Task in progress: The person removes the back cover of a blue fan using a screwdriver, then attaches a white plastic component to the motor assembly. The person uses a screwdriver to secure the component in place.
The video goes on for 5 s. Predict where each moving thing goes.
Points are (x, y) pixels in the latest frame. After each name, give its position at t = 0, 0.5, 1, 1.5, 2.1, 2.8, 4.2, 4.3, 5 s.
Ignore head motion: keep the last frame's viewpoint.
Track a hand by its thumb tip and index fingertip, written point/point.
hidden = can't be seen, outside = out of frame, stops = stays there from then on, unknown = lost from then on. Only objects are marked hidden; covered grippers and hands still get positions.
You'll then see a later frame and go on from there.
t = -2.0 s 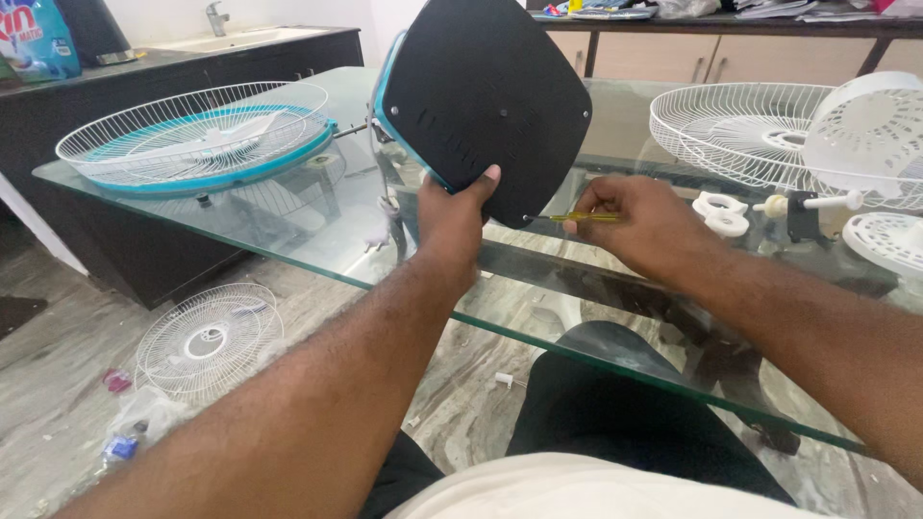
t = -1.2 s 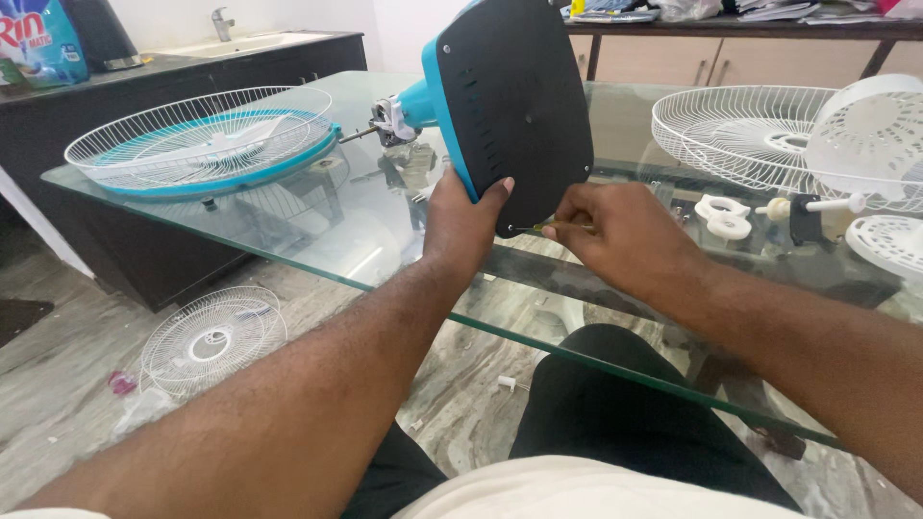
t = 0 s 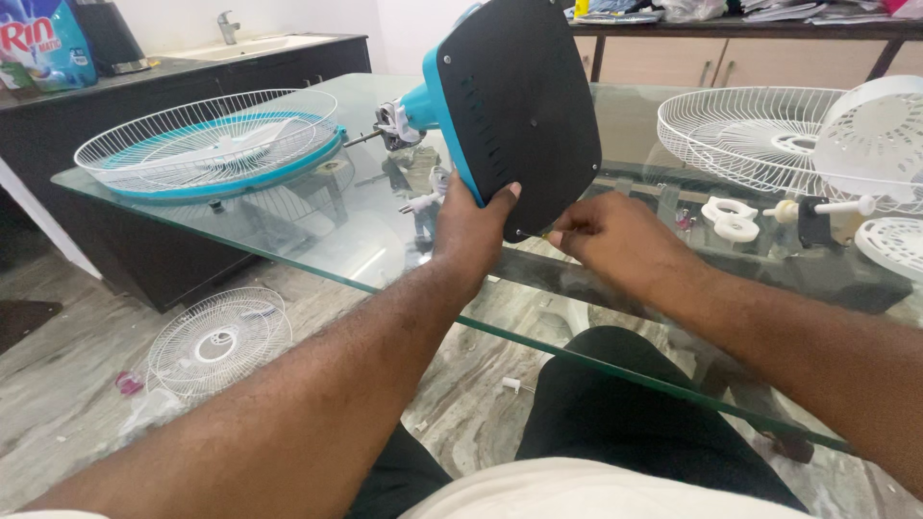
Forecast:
yellow screwdriver: (558, 235) (558, 236) (554, 243) (555, 243) (556, 240) (554, 238) (563, 232) (567, 224) (635, 186)
left hand: (510, 191)/(479, 177) (511, 187)/(486, 168) (511, 191)/(483, 174) (515, 190)/(487, 165) (514, 188)/(488, 170) (508, 188)/(482, 171) (512, 120)/(470, 83) (504, 127)/(462, 83) (518, 205)/(487, 167)
right hand: (555, 241)/(561, 248) (552, 243)/(548, 238) (548, 244)/(554, 256) (547, 240)/(550, 260) (548, 249)/(558, 244) (546, 243)/(556, 245) (553, 246)/(558, 225) (561, 242)/(566, 223) (628, 199)/(634, 187)

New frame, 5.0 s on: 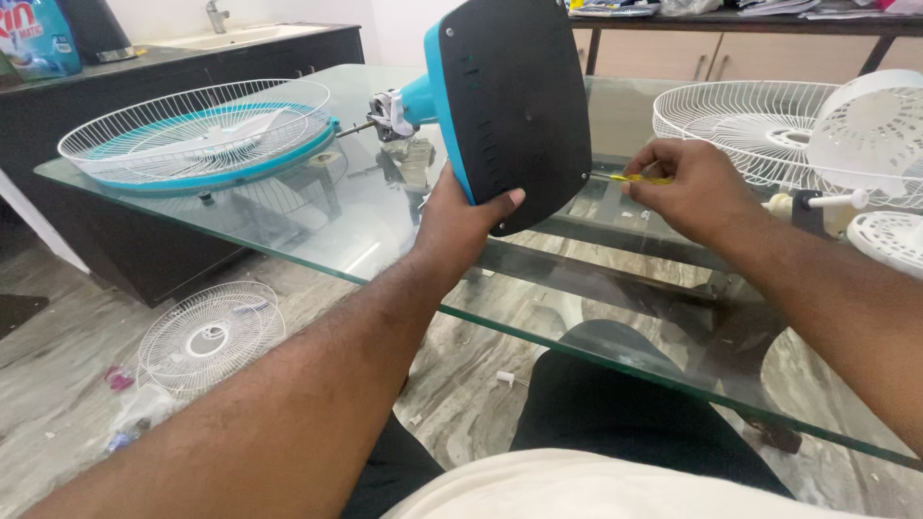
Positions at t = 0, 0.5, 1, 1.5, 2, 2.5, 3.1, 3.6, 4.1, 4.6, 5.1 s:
yellow screwdriver: (633, 179) (631, 182) (630, 183) (627, 180) (617, 185) (618, 183) (613, 189) stops
left hand: (515, 199)/(483, 160) (515, 203)/(487, 168) (514, 204)/(488, 173) (517, 214)/(494, 181) (511, 221)/(485, 184) (508, 215)/(491, 179) (502, 222)/(487, 190) (502, 222)/(488, 183) (503, 217)/(488, 188) (500, 224)/(484, 195) (505, 216)/(492, 191)
right hand: (626, 192)/(632, 180) (625, 194)/(632, 185) (624, 195)/(631, 186) (622, 188)/(626, 182) (617, 185)/(622, 199) (611, 197)/(622, 184) (611, 197)/(622, 195) (610, 191)/(618, 187) (608, 194)/(612, 190) (607, 190)/(612, 193) (607, 191)/(615, 197)

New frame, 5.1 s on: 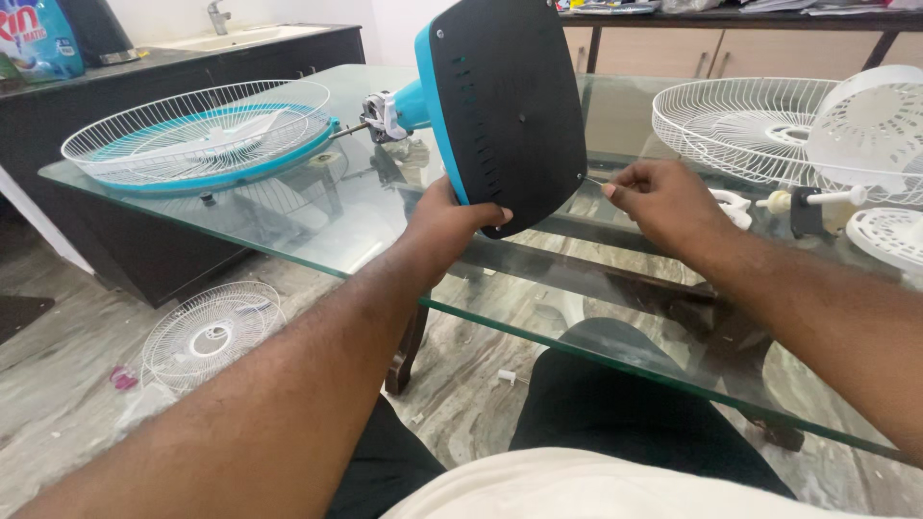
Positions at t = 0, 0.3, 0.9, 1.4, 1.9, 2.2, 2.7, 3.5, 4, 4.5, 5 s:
blue fan body with black base: (492, 114) (491, 116) (501, 118) (497, 132) (510, 128) stops
yellow screwdriver: (607, 186) (609, 188) (618, 184) (608, 167) (560, 214) (555, 231) (549, 233) (551, 231) (541, 234) (541, 235) (550, 234)
left hand: (505, 214)/(491, 190) (501, 183)/(465, 154) (463, 81)/(429, 11) (481, 202)/(404, 125) (485, 199)/(445, 143) (488, 209)/(444, 151) (491, 208)/(453, 172) (492, 211)/(458, 185) (497, 213)/(463, 191) (499, 216)/(468, 193) (501, 211)/(469, 196)
right hand: (606, 189)/(614, 195) (607, 187)/(617, 201) (614, 195)/(617, 194) (604, 181)/(601, 165) (565, 232)/(558, 214) (551, 245)/(540, 229) (546, 244)/(536, 231) (544, 245)/(543, 230) (538, 242)/(549, 242) (536, 239)/(550, 244) (540, 251)/(554, 232)

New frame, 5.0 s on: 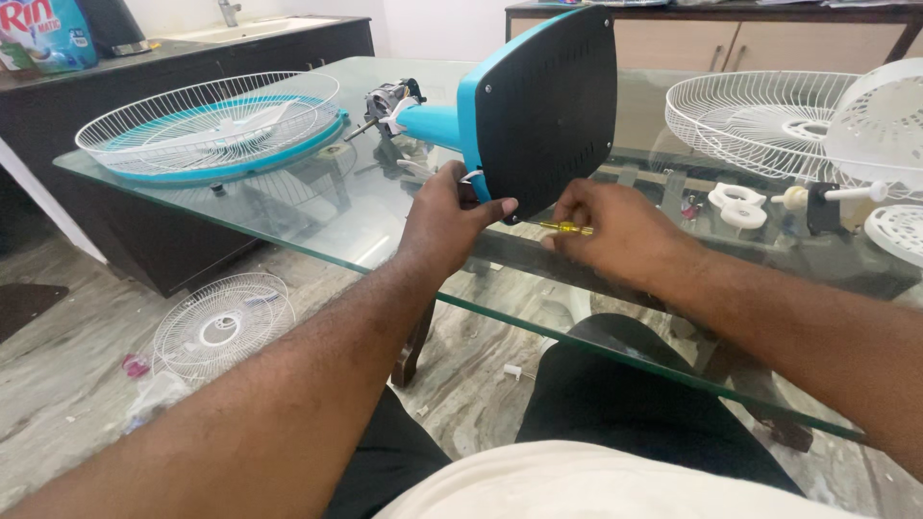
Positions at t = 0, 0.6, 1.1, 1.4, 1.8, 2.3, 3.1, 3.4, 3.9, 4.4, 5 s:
yellow screwdriver: (562, 228) (554, 227) (568, 226) (568, 221) (563, 225) (562, 224) (564, 223) (580, 209) (596, 149) (572, 69) (566, 95)
left hand: (513, 204)/(481, 188) (515, 204)/(481, 183) (511, 186)/(479, 178) (514, 197)/(494, 186) (513, 199)/(491, 195) (515, 198)/(493, 190) (514, 197)/(490, 190) (509, 193)/(477, 160) (490, 142)/(463, 121) (506, 120)/(498, 51) (500, 108)/(494, 58)
right hand: (552, 245)/(566, 227) (547, 234)/(556, 234) (558, 240)/(575, 229) (560, 240)/(575, 221) (561, 235)/(573, 230) (553, 235)/(560, 224) (558, 235)/(568, 227) (573, 228)/(582, 207) (587, 166)/(587, 150) (576, 79)/(577, 64) (560, 107)/(562, 88)

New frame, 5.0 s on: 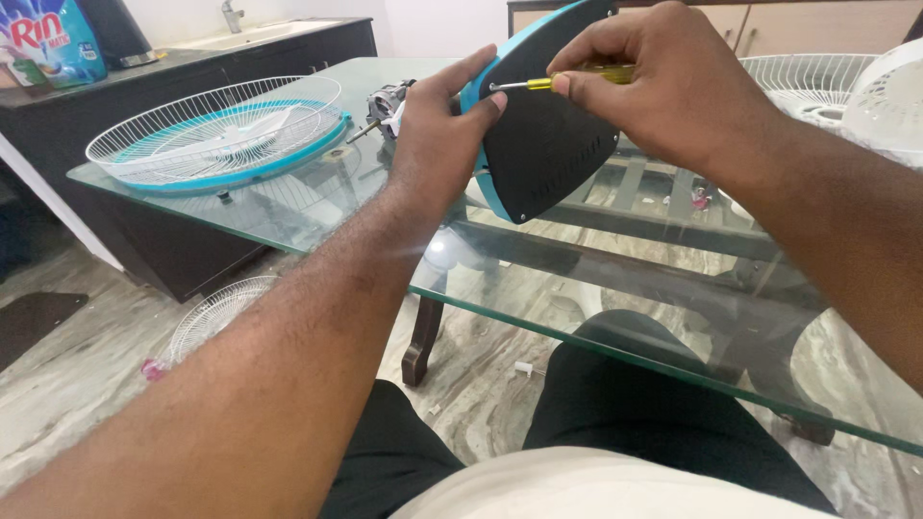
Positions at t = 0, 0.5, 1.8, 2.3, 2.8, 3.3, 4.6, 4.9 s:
yellow screwdriver: (568, 81) (565, 74) (561, 90) (650, 194) (783, 251) (833, 252) hidden hidden
left hand: (500, 98)/(492, 45) (498, 96)/(487, 44) (505, 103)/(488, 38) (517, 153)/(473, 42) (524, 190)/(467, 88) (529, 187)/(463, 108) (528, 188)/(473, 135) (523, 188)/(471, 136)
right hand: (562, 94)/(564, 74) (555, 83)/(564, 67) (548, 110)/(569, 92) (655, 205)/(667, 198) (756, 251)/(777, 240) (800, 246)/(822, 227) (638, 248)/(656, 236) (634, 248)/(652, 235)

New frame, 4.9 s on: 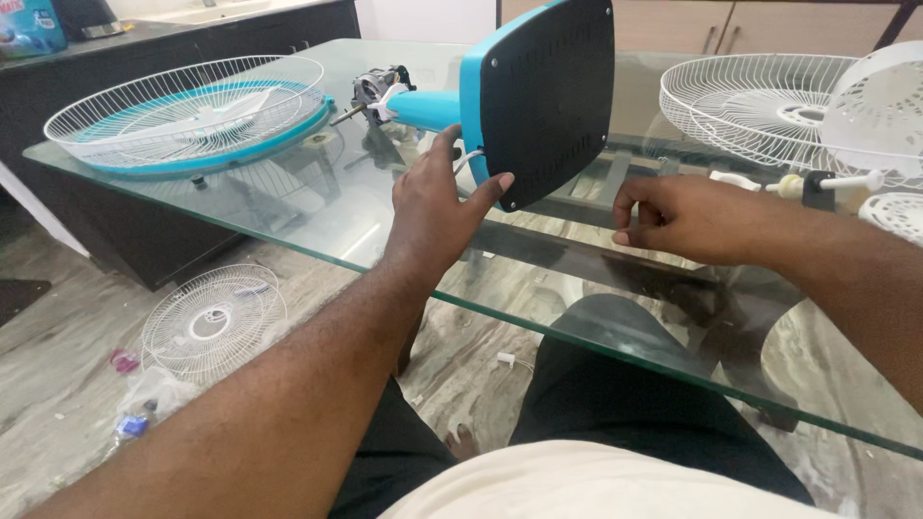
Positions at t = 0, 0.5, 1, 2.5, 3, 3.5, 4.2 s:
blue fan body with black base: (519, 105) (519, 105) (519, 105) (520, 103) (540, 102) (567, 109) (570, 111)
bundled white power cord with plug: (428, 144) (428, 144) (428, 144) (428, 144) (428, 144) (428, 144) (481, 205)
left hand: (508, 181)/(456, 128) (511, 180)/(453, 122) (513, 179)/(461, 118) (529, 196)/(450, 106) (572, 227)/(491, 111) (558, 222)/(539, 105) (473, 187)/(458, 170)
right hand: (614, 242)/(630, 229) (614, 241)/(631, 231) (617, 238)/(630, 230) (599, 234)/(629, 234) (578, 210)/(606, 134) (590, 187)/(654, 101) (607, 175)/(652, 94)

